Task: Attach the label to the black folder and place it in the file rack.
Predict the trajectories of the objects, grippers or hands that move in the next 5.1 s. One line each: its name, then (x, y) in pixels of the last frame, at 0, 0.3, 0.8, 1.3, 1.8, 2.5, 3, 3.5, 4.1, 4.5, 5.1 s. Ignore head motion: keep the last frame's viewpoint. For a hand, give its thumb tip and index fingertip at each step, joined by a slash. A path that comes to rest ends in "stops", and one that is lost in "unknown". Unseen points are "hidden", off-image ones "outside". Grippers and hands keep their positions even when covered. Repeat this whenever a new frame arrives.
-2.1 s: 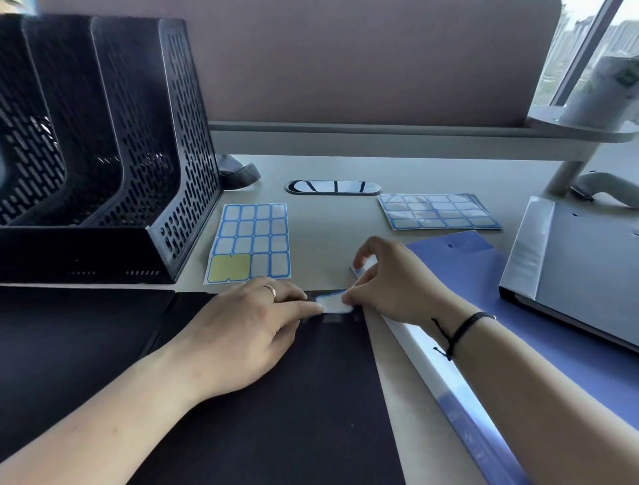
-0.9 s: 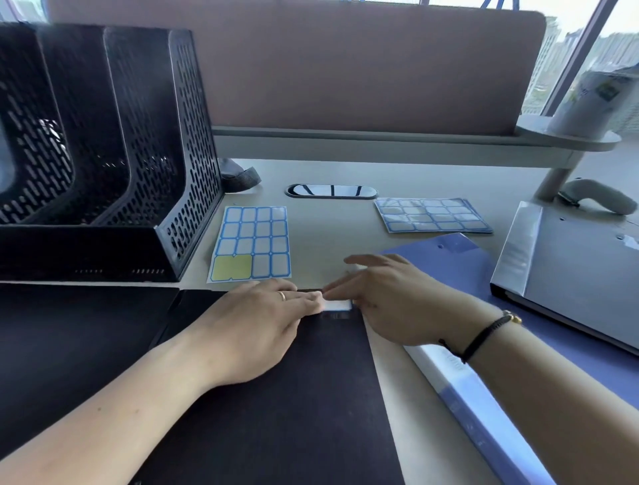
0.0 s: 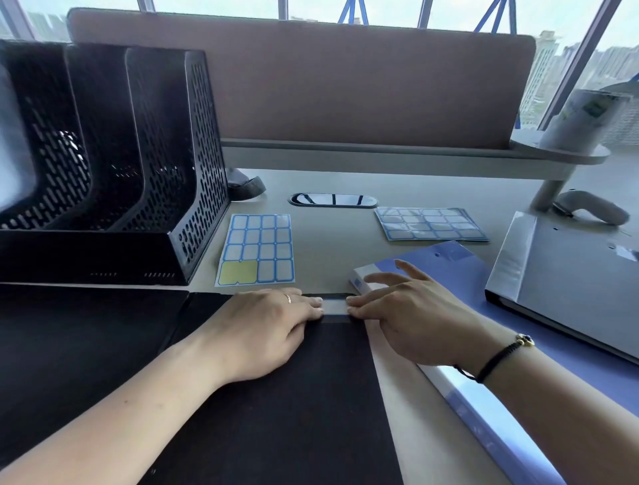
plain black folder: (285, 400) (285, 400) (285, 400) (285, 400) (285, 400) (270, 418) (274, 408) (268, 412) (169, 308) (38, 230) outside
small white label with blue border: (334, 307) (334, 307) (334, 307) (334, 307) (334, 307) (338, 329) (339, 327) (332, 327) (220, 165) (20, 32) outside
left hand: (303, 318)/(328, 308) (304, 319)/(321, 312) (305, 320)/(340, 297) (303, 325)/(323, 316) (289, 328)/(292, 299) (209, 387)/(186, 336) (215, 391)/(179, 334) (179, 374)/(195, 347) (27, 273)/(34, 242) outside outside
right hand: (387, 313)/(340, 307) (384, 315)/(348, 312) (364, 319)/(327, 301) (361, 322)/(343, 315) (345, 337)/(343, 322) (312, 403)/(331, 363) (317, 393)/(337, 346) (301, 391)/(317, 346) (259, 326)/(270, 272) (162, 228)/(157, 182) outside

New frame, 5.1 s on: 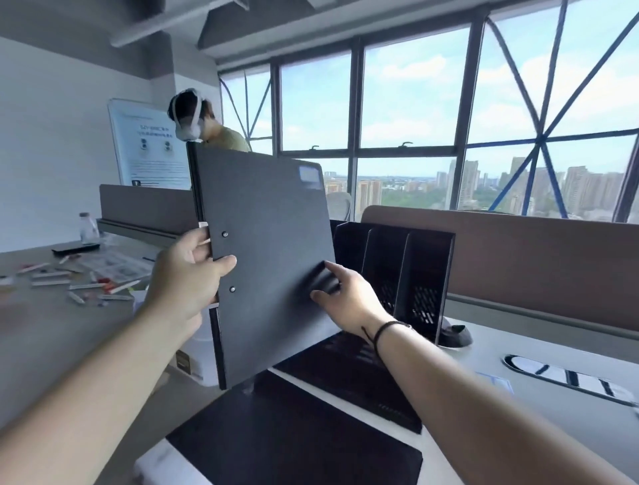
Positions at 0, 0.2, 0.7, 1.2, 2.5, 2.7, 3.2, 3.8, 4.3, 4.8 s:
plain black folder: (270, 260) (257, 237) (270, 239) (279, 229) (297, 259) (295, 260) (292, 266) stops
black folder with white spine: (290, 445) (290, 445) (290, 445) (290, 445) (290, 445) (290, 445) (290, 445) (304, 474) outside outside
small white label with blue border: (310, 174) (297, 157) (293, 168) (311, 165) (321, 214) (319, 215) stops
left hand: (234, 259)/(233, 228) (226, 247)/(229, 215) (249, 243)/(248, 218) (257, 234)/(253, 209) (287, 290)/(277, 297) (280, 290)/(268, 304) (289, 344)/(279, 327) (267, 484)/(242, 418) outside/(333, 476) outside
right hand: (312, 292)/(327, 257) (287, 292)/(300, 261) (271, 283)/(283, 258) (271, 286)/(289, 259) (283, 326)/(300, 290) (286, 322)/(299, 288) (290, 358)/(297, 319) outside/(291, 454) outside outside

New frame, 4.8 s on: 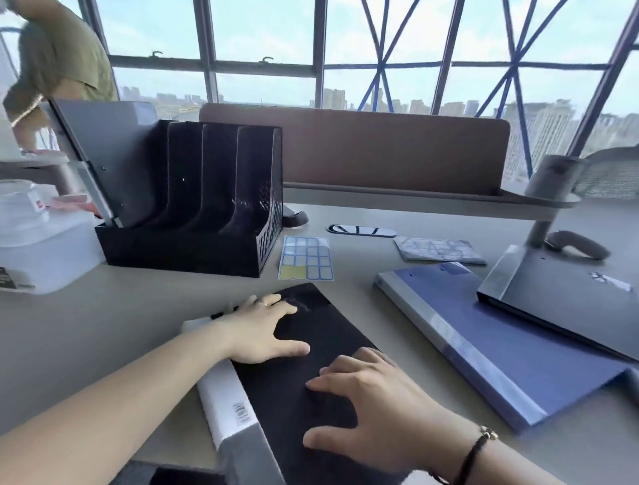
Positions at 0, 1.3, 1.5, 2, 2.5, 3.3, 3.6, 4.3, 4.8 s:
black folder with white spine: (300, 390) (312, 334) stops
left hand: (310, 346)/(297, 305) (312, 269)/(304, 250) (312, 271)/(297, 247) (309, 263)/(304, 241) (308, 269)/(294, 234) (317, 268)/(310, 232) (315, 267)/(313, 232) stops
right hand: (301, 437)/(301, 374) (335, 271)/(330, 269) (336, 272)/(331, 268) (332, 274)/(330, 267) (321, 276)/(324, 267) (322, 269)/(322, 264) (321, 267)/(319, 267) (320, 267)/(319, 270) (320, 271)/(321, 273)

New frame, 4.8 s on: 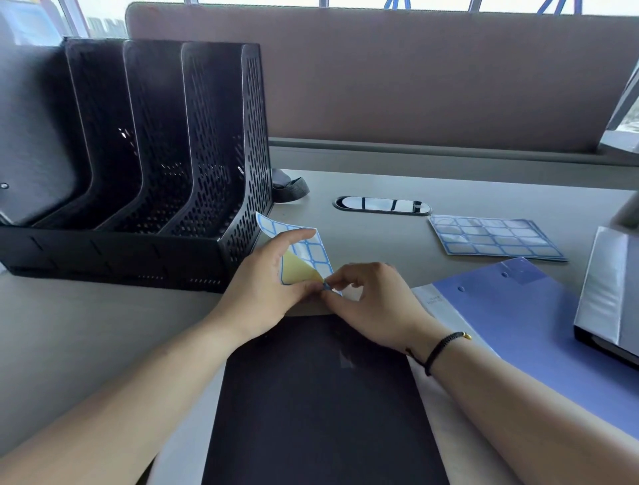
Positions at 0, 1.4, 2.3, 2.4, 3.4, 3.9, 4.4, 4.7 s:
small white label with blue border: (326, 284) (338, 278) (332, 266) (337, 269) (371, 337) (370, 337) (365, 342) (366, 343)
left hand: (320, 285)/(314, 232) (325, 275)/(313, 266) (316, 285)/(309, 259) (317, 286)/(316, 258) (369, 359)/(368, 317) (368, 362)/(363, 327) (364, 362)/(360, 326) (361, 356)/(359, 337)
right hand: (322, 290)/(324, 290) (346, 269)/(350, 278) (350, 257)/(351, 267) (355, 260)/(355, 268) (389, 341)/(390, 342) (387, 339)/(389, 340) (385, 345)/(382, 347) (386, 345)/(385, 348)

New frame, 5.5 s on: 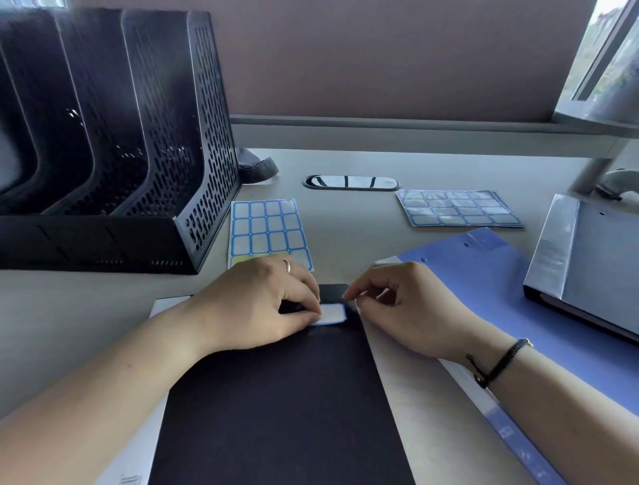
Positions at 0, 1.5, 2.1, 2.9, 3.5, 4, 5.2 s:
small white label with blue border: (330, 314) (310, 326) (321, 331) stops
left hand: (317, 315)/(320, 318) (311, 341)/(326, 315) (308, 353)/(314, 321) (325, 367)/(322, 308) (322, 364)/(319, 309) (326, 358)/(337, 302) (318, 359)/(332, 308)
right hand: (363, 302)/(344, 305) (365, 328)/(312, 323) (379, 328)/(335, 323) (362, 333)/(318, 320) (377, 333)/(333, 325) (370, 333)/(329, 326) (371, 330)/(328, 321)

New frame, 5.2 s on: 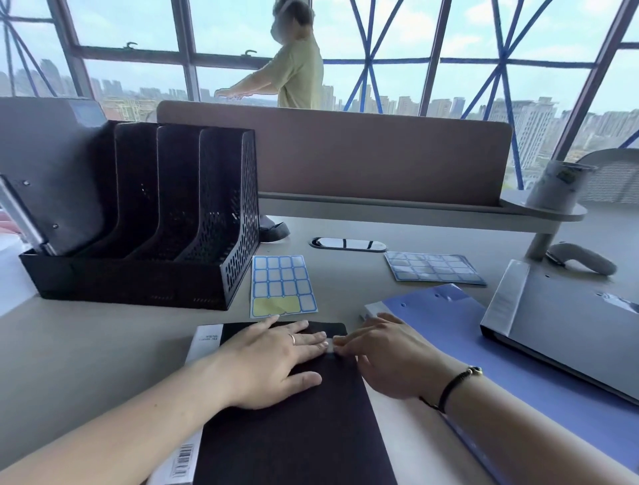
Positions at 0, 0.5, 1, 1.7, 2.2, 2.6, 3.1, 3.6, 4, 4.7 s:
black folder with white spine: (280, 415) (280, 415) (280, 415) (273, 436) (290, 437) (235, 399) (45, 255) outside (45, 136) (80, 158)
small white label with blue border: (329, 345) (329, 345) (329, 345) (319, 358) (323, 365) (275, 302) (46, 122) outside (41, 34) (88, 77)
left hand: (321, 373)/(332, 337) (315, 367)/(321, 344) (266, 353)/(268, 328) (211, 379)/(198, 367) (185, 404)/(200, 401) (119, 349)/(143, 336) outside outside outside (21, 141)/(8, 125)
right hand: (361, 353)/(328, 348) (363, 356)/(331, 348) (352, 357)/(345, 356) (311, 408)/(322, 373) (305, 418)/(320, 370) (274, 379)/(293, 321) (126, 309)/(137, 263) outside/(46, 153) (65, 200)/(88, 177) (82, 217)/(113, 188)

